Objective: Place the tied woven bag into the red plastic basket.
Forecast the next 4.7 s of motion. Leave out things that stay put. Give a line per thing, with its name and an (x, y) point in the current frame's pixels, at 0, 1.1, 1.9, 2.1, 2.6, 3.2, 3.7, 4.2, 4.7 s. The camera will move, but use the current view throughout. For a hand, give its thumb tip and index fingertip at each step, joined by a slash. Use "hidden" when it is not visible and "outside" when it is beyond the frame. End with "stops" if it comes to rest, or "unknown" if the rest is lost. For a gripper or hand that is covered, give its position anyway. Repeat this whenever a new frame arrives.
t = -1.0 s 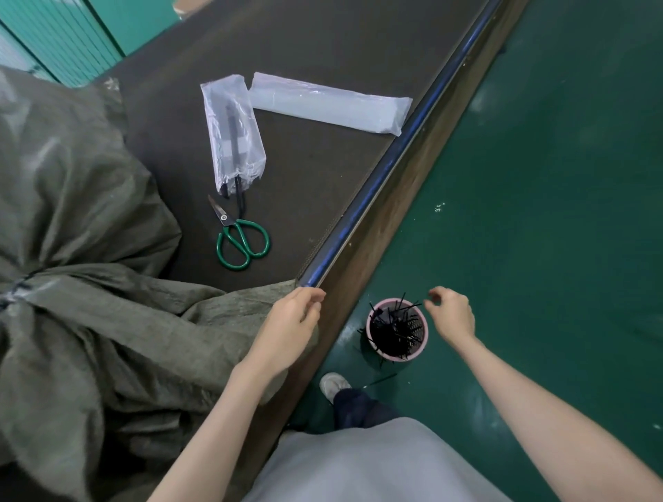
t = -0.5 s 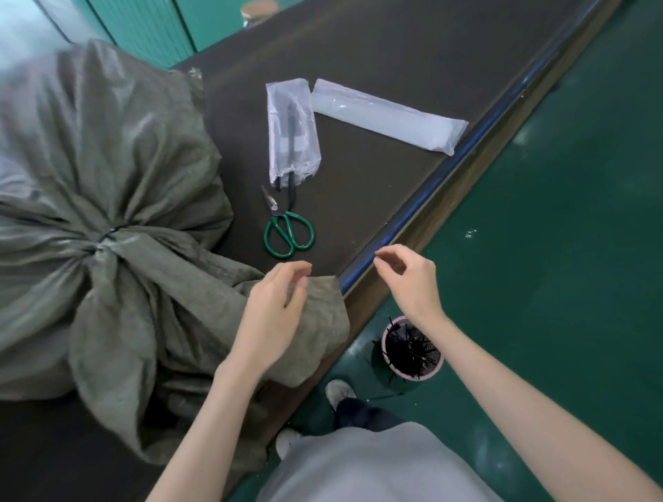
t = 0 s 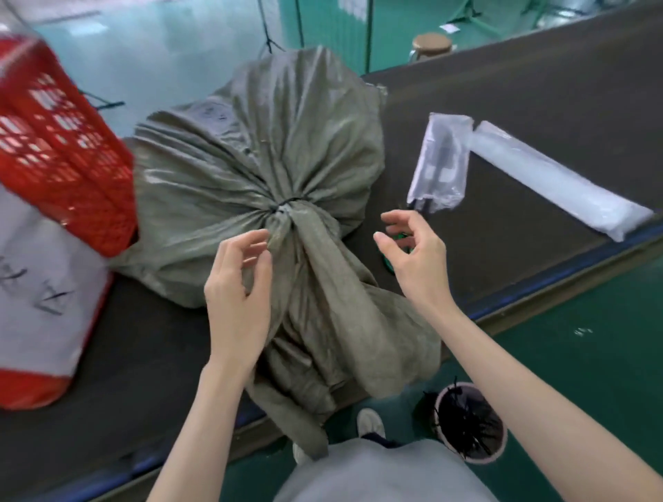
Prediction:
green woven bag: (280, 191) (281, 192) (281, 174) (268, 148) (172, 78) outside outside outside outside
left hand: (263, 253)/(268, 234) (180, 232)/(171, 230) (158, 230)/(143, 216) (113, 219)/(100, 203) outside outside outside outside outside
right hand: (376, 235)/(380, 220) (328, 131)/(347, 141) (369, 128)/(377, 123) (376, 97)/(382, 93) (342, 36)/(328, 15) outside outside outside outside

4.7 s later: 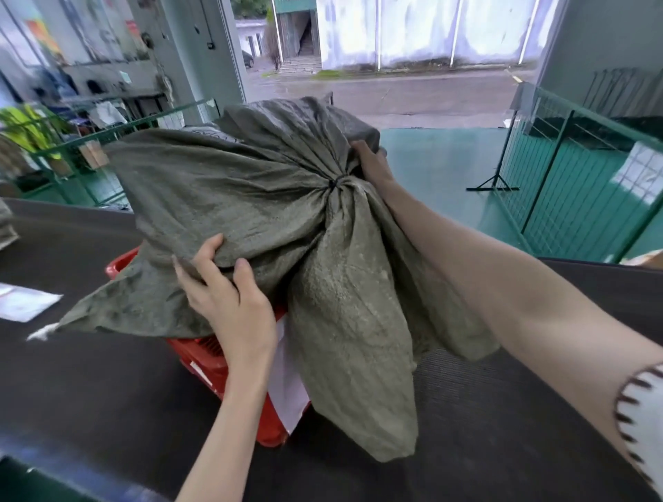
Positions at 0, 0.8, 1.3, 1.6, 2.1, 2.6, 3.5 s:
green woven bag: (290, 212) (310, 269) (307, 267) (307, 264) (311, 261) (284, 256) (278, 261)
left hand: (241, 262)/(224, 239) (301, 296)/(290, 275) (375, 330)/(320, 300) (417, 348)/(359, 303) (364, 303)/(358, 257) (257, 219)/(273, 195) (283, 314)/(289, 323)
right hand: (347, 138)/(365, 152) (349, 204)/(353, 201) (387, 285)/(396, 260) (394, 315)/(379, 301) (415, 287)/(405, 285) (389, 303)/(378, 303) (414, 346)/(402, 347)

